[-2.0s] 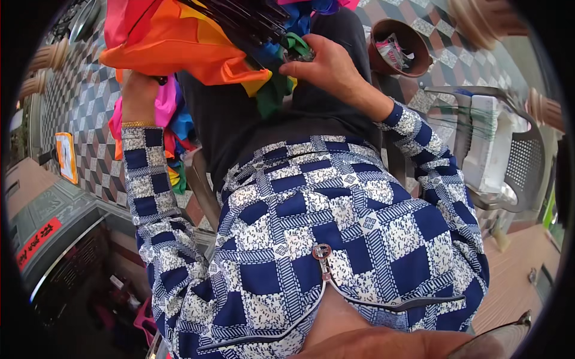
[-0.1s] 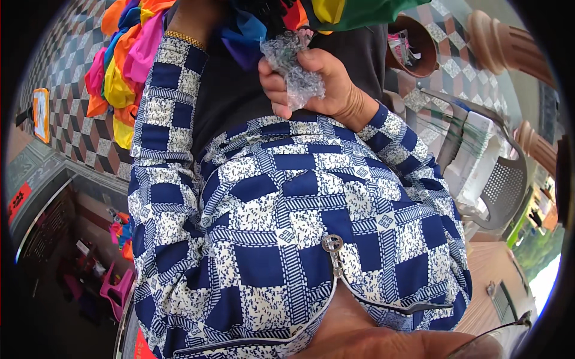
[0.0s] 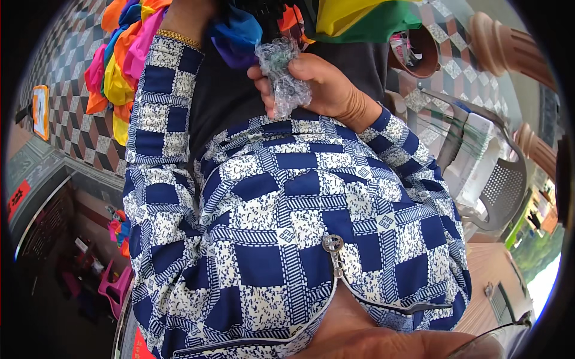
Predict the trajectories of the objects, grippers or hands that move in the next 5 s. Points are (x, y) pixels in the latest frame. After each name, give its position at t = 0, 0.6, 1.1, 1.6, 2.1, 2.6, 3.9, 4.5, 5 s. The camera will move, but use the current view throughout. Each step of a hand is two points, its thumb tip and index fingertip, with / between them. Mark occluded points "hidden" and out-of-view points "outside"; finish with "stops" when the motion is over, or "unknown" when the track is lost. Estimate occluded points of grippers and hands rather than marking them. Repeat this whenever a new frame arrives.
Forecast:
rainbow folding umbrella: (279, 18) (281, 8) hidden hidden hidden hidden outside (249, 15) (265, 13)
sewing needle with thread: hidden hidden hidden hidden hidden hidden (302, 59) (395, 35) (455, 33)
right hand: (298, 66)/(261, 78) (287, 72)/(274, 73) (268, 81)/(274, 55) (286, 77)/(287, 53) (286, 90)/(280, 67) (273, 123)/(263, 89) (317, 48)/(312, 43) (443, 58)/(434, 48) (482, 19)/(474, 6)

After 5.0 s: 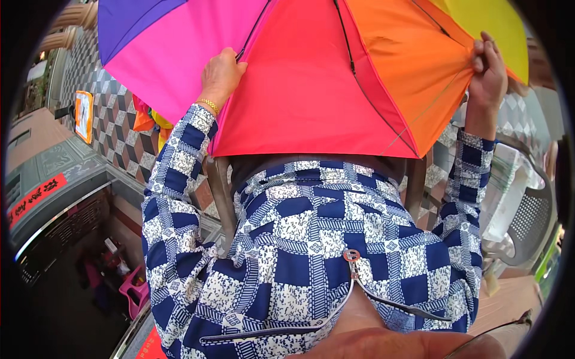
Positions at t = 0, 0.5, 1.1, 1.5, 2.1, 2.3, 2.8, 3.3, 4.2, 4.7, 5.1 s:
rainbow folding umbrella: (305, 63) (294, 59) (267, 37) (289, 50) (290, 47) (291, 41) (294, 44) (293, 51) (296, 57) (299, 60) (301, 61)
small black thread snips: hidden (284, 49) (285, 51) (286, 53) (276, 63) (279, 60) (282, 60) (282, 61) (287, 56) (289, 54) (283, 45)
sewing needle with thread: (467, 65) hidden hidden hidden hidden (307, 34) (307, 35) (303, 38) (304, 37) (305, 35) hidden
left hand: (244, 63)/(231, 59) (292, 54)/(282, 52) (263, 31)/(261, 34) (293, 33)/(289, 37) (287, 47)/(290, 48) (290, 41)/(292, 42) (291, 42)/(294, 42) (292, 41)/(293, 41) (296, 34)/(297, 36) (299, 34)/(300, 36) (293, 32)/(293, 34)

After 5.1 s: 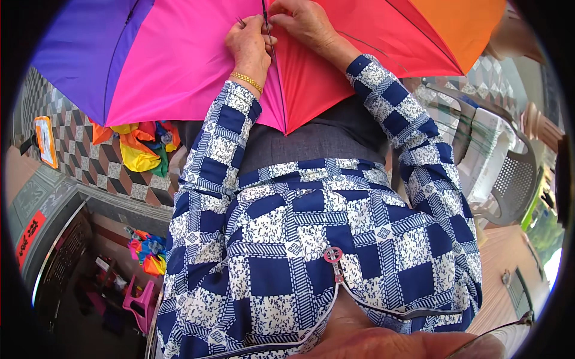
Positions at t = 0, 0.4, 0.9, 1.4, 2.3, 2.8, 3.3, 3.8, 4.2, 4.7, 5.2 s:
small black thread snips: (250, 31) (242, 25) (244, 22) (256, 37) (255, 24) (263, 18) (253, 23) (240, 35) (244, 36) stops
sewing needle with thread: hidden hidden hidden (268, 16) (277, 15) (278, 15) (278, 15) (300, 7) (320, 0) (274, 18) (269, 19)
left hand: (260, 16)/(260, 18) (252, 15)/(253, 17) (259, 15)/(262, 18) (255, 17)/(256, 16) (268, 13)/(270, 16) (277, 11)/(278, 16) (269, 14)/(269, 17) (250, 22)/(254, 23) (255, 21)/(256, 23) stops
right hand: (277, 14)/(276, 11) (264, 32)/(276, 32) (267, 31)/(275, 29) (279, 26)/(278, 26) (289, 26)/(280, 22) (290, 29)/(285, 24) (285, 12)/(284, 9) unknown

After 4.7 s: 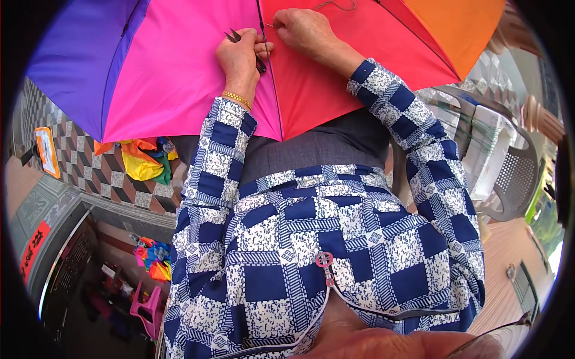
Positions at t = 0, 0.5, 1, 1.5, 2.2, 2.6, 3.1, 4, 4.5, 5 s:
rainbow folding umbrella: (261, 49) (264, 55) (257, 55) (261, 53) (245, 63) (247, 61) (243, 63) (240, 66) (244, 68) (249, 65)
small black thread snips: (243, 45) (242, 43) (236, 41) (237, 45) (245, 36) (249, 37) (251, 37) (248, 36) stops
sewing needle with thread: (270, 25) (266, 27) (266, 25) (254, 28) (267, 28) (269, 25) (270, 25) (273, 29) (278, 28) (288, 22)
left hand: (253, 29)/(254, 30) (254, 29)/(255, 30) (247, 25)/(249, 28) (241, 29)/(244, 32) (254, 25)/(256, 30) (257, 25)/(260, 30) (260, 25)/(262, 30) (266, 27)/(266, 32) stops
right hand: (282, 26)/(280, 24) (273, 23)/(270, 22) (274, 29)/(280, 24) (280, 33)/(276, 30) (274, 37)/(275, 42) (279, 33)/(278, 39) (279, 32)/(279, 36) (284, 33)/(287, 29) (290, 42)/(292, 41) (298, 20)/(296, 15)

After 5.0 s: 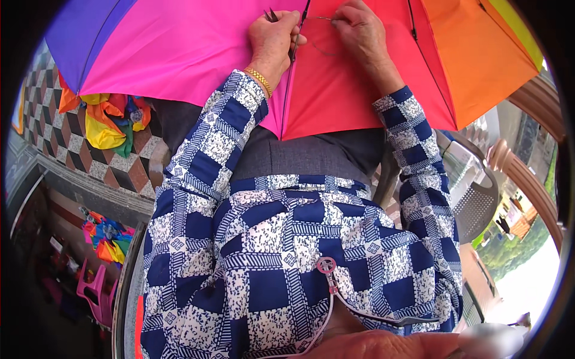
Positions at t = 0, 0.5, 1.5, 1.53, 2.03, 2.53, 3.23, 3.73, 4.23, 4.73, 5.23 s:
rainbow folding umbrella: (292, 49) (298, 46) (325, 71) (325, 71) (325, 71) (325, 71) (325, 71) (325, 71) (325, 71) (325, 71) (287, 90)
small black thread snips: (273, 19) (261, 22) (293, 22) (293, 24) (298, 5) (287, 4) (306, 34) (288, 37) (283, 37) (275, 42) (271, 23)
sewing needle with thread: (325, 18) hidden hidden hidden (332, 43) (323, 24) (432, 90) (452, 99) (474, 110) (450, 105) (419, 100)
left hand: (297, 13)/(297, 20) (278, 12)/(279, 18) (293, 28)/(294, 16) (294, 29)/(295, 18) (321, 14)/(315, 15) outside/(311, 4) (306, 33)/(305, 26) (288, 41)/(287, 30) (280, 43)/(273, 35) (274, 39)/(265, 35) (286, 23)/(273, 28)
right hand: (336, 20)/(336, 15) (507, 77)/(504, 87) (528, 116)/(520, 103) (524, 111)/(517, 99) (337, 46)/(333, 37) (336, 12)/(328, 10) (462, 79)/(459, 78) (489, 107)/(486, 99) (481, 115)/(478, 102) (483, 139)/(481, 125) (426, 112)/(420, 108)

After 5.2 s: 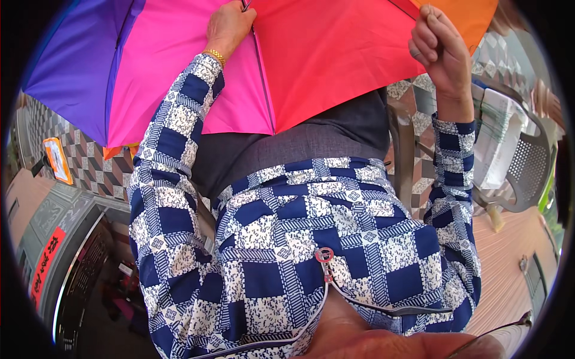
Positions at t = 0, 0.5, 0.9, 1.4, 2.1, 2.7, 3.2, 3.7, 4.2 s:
rainbow folding umbrella: (256, 49) (270, 46) (272, 40) outside outside outside outside outside (268, 2)
sewing needle with thread: (426, 9) (383, 18) (333, 84) hidden hidden outside outside outside outside
left hand: (257, 1)/(250, 11) (256, 4)/(257, 11) (263, 2)/(258, 9) (189, 17)/(166, 12) (211, 51)/(204, 48) outside outside outside outside
right hand: (443, 22)/(432, 18) (391, 25)/(379, 25) (342, 73)/(337, 73) (349, 83)/(348, 79) (381, 101)/(380, 101) outside outside outside outside

